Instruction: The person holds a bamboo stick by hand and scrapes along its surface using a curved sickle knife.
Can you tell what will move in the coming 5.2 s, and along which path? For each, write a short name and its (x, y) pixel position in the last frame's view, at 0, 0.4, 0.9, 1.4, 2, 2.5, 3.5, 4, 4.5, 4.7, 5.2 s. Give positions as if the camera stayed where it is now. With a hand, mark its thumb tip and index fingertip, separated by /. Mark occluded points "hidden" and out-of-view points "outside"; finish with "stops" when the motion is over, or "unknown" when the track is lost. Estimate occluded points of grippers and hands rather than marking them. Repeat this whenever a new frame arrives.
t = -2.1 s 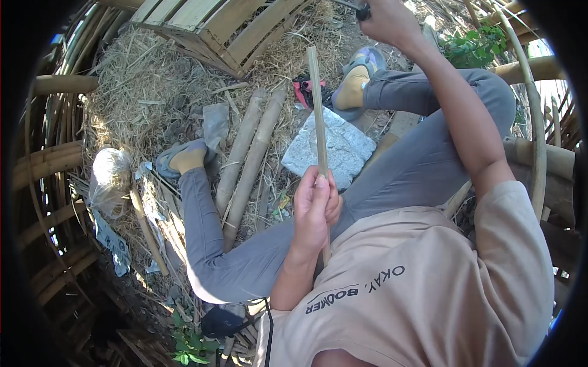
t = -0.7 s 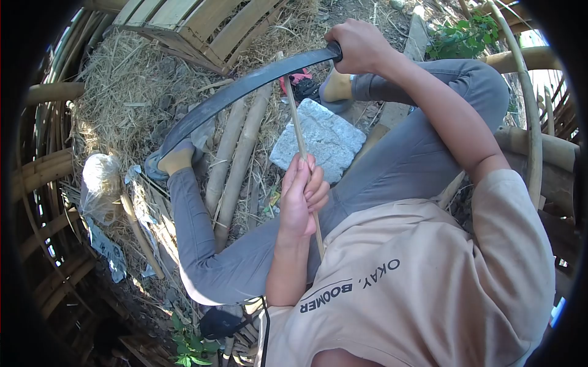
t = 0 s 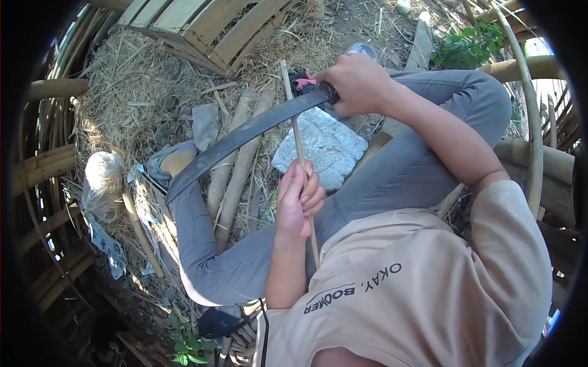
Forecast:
thin bamboo stick: (301, 161) (298, 164) (293, 166) (301, 158) (290, 163) (303, 164) (276, 169) (284, 170) (291, 169) (288, 171) (288, 174)
curved sickle knife: (260, 124) (251, 100) (258, 126) (254, 59) (232, 25) (244, 109) (240, 139) (245, 159) (257, 172) (253, 160) (241, 137)
right hand: (337, 99)/(329, 84) (341, 88)/(330, 72) (336, 87)/(323, 70) (344, 59)/(334, 42) (329, 70)/(328, 58) (334, 88)/(327, 71) (321, 109)/(319, 98) (322, 132)/(318, 124) (329, 132)/(323, 122) (330, 117)/(322, 107) (325, 121)/(318, 109)

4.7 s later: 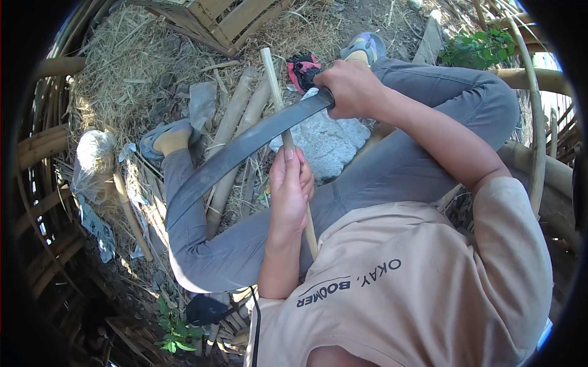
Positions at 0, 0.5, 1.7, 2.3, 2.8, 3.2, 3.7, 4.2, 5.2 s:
curved sickle knife: (252, 139) (241, 115) (242, 75) (249, 107) (256, 78) outside (241, 125) (249, 114) (223, 77)
left hand: (290, 147)/(304, 160) (288, 146)/(299, 156) (285, 148)/(297, 157) (319, 160)/(311, 159) (314, 168)/(305, 165) (306, 156)/(307, 163) (313, 155)/(315, 155) (320, 164)/(313, 159) (295, 155)/(304, 163)
right hand: (337, 101)/(329, 89) (332, 104)/(324, 91) (334, 78)/(327, 67) (335, 97)/(325, 82) (343, 66)/(339, 53) (349, 41)/(352, 29) (333, 103)/(330, 95) (337, 86)/(330, 72) (325, 83)/(327, 74)

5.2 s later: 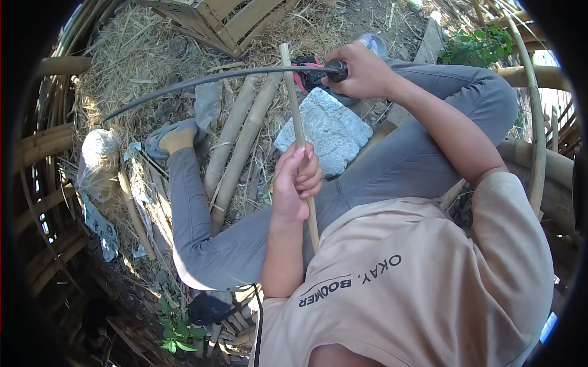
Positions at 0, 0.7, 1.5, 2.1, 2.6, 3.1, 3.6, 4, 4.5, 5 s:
thin bamboo stick: (301, 148) (316, 144) (304, 142) (308, 142) (303, 139) (314, 136) (317, 140) (296, 142) (296, 133) (302, 136)
curved sickle knife: (230, 74) (251, 84) (235, 86) (241, 63) outside (246, 75) outside outside (229, 21) (248, 74)
left hand: (299, 148)/(308, 156) (336, 156)/(329, 154) (291, 140)/(303, 160) (296, 143)/(311, 163) (283, 145)/(301, 174) (300, 145)/(315, 166) (305, 151)/(317, 173) (290, 142)/(308, 150) (289, 131)/(305, 139) (300, 118)/(309, 136)
right hand: (328, 81)/(329, 72) (340, 68)/(333, 51) (329, 78)/(327, 65) (343, 58)/(334, 40) (344, 46)/(341, 33) (349, 65)/(342, 48) (359, 27)/(358, 13) (355, 21)/(367, 17) (339, 59)/(340, 49) (334, 79)/(337, 67)

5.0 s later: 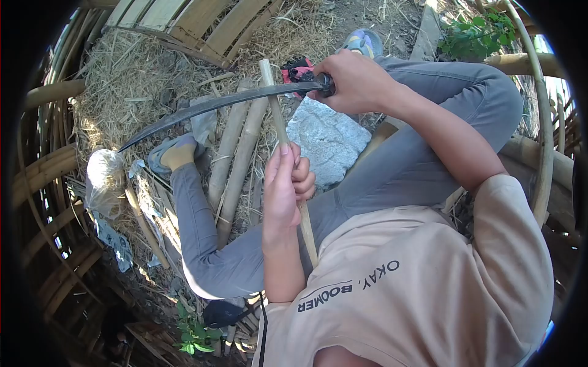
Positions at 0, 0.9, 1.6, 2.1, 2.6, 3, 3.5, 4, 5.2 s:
thin bamboo stick: (288, 162) (287, 173) (292, 170) (282, 174) (288, 173) (291, 170) (294, 172) (288, 175) hidden
curved sickle knife: (230, 99) outside (233, 127) (236, 101) outside (221, 114) (235, 119) outside (233, 97)
left hand: (285, 144)/(295, 161) (280, 159)/(293, 177) (295, 156)/(304, 169) (284, 159)/(298, 171) (279, 160)/(295, 178) (278, 157)/(294, 173) (293, 159)/(302, 175) (284, 167)/(295, 186) unknown
right hand: (320, 93)/(323, 78) (349, 21)/(362, 11) (330, 98)/(317, 79) (330, 74)/(319, 53) (333, 45)/(336, 30) (316, 100)/(312, 89) (329, 84)/(318, 68) (359, 23)/(360, 11) (328, 67)/(324, 46)

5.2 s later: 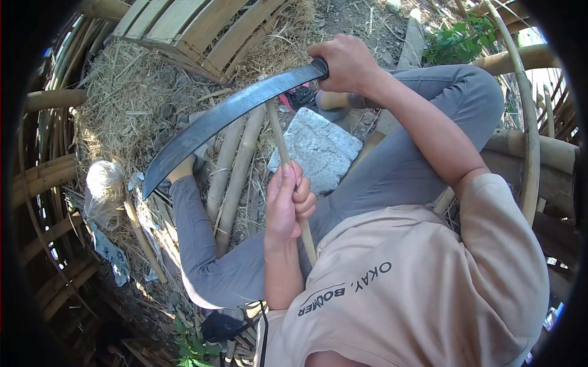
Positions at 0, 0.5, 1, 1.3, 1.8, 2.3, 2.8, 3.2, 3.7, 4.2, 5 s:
thin bamboo stick: hidden (299, 171) (286, 173) (292, 173) (294, 178) (283, 177) (290, 175) (290, 176) (291, 177) (268, 185) (272, 183)
curved sickle knife: (233, 107) outside (220, 112) (229, 123) (255, 11) (213, 124) (214, 128) (216, 133) (227, 126) outside (208, 143)
right hand: (319, 78)/(314, 59) (356, 16)/(361, 17) (306, 101)/(309, 92) (315, 94)/(315, 80) (335, 37)/(342, 31) (310, 100)/(305, 92) (310, 104)/(300, 94) (309, 103)/(301, 89) (313, 96)/(312, 87) (351, 16)/(364, 20) (310, 107)/(310, 102)

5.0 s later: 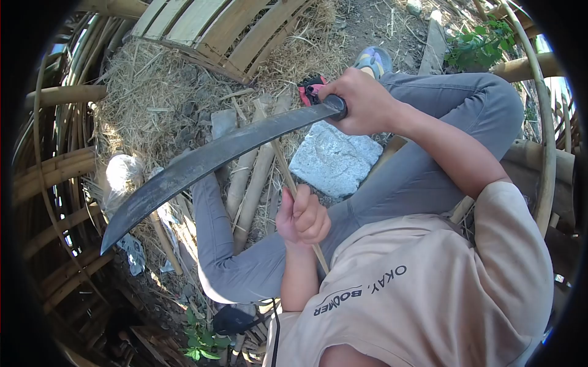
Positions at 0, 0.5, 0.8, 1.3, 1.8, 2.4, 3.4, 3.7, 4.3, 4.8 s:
thin bamboo stick: (292, 188) (301, 183) (300, 189) (300, 183) (313, 174) (302, 180) (309, 180) (307, 186) stops
curved sickle knife: (230, 147) (243, 129) outside (235, 104) (253, 114) outside (260, 126) (259, 144) (264, 153) (263, 157)
left hand: (283, 187)/(293, 214) (295, 181)/(301, 204) (292, 190)/(302, 216) (284, 182)/(299, 205) (302, 174)/(313, 191) (291, 176)/(303, 196) (312, 156)/(308, 164) (311, 157)/(305, 166) (310, 155)/(306, 164) (309, 155)/(308, 162)
right hand: (332, 114)/(331, 109) (339, 98)/(332, 83) (367, 33)/(371, 25) (339, 95)/(340, 86) (348, 96)/(341, 82) (402, 6)/(421, 21) (322, 141)/(336, 128) (325, 145)/(336, 129) (328, 143)/(335, 132) (326, 156)/(333, 143)

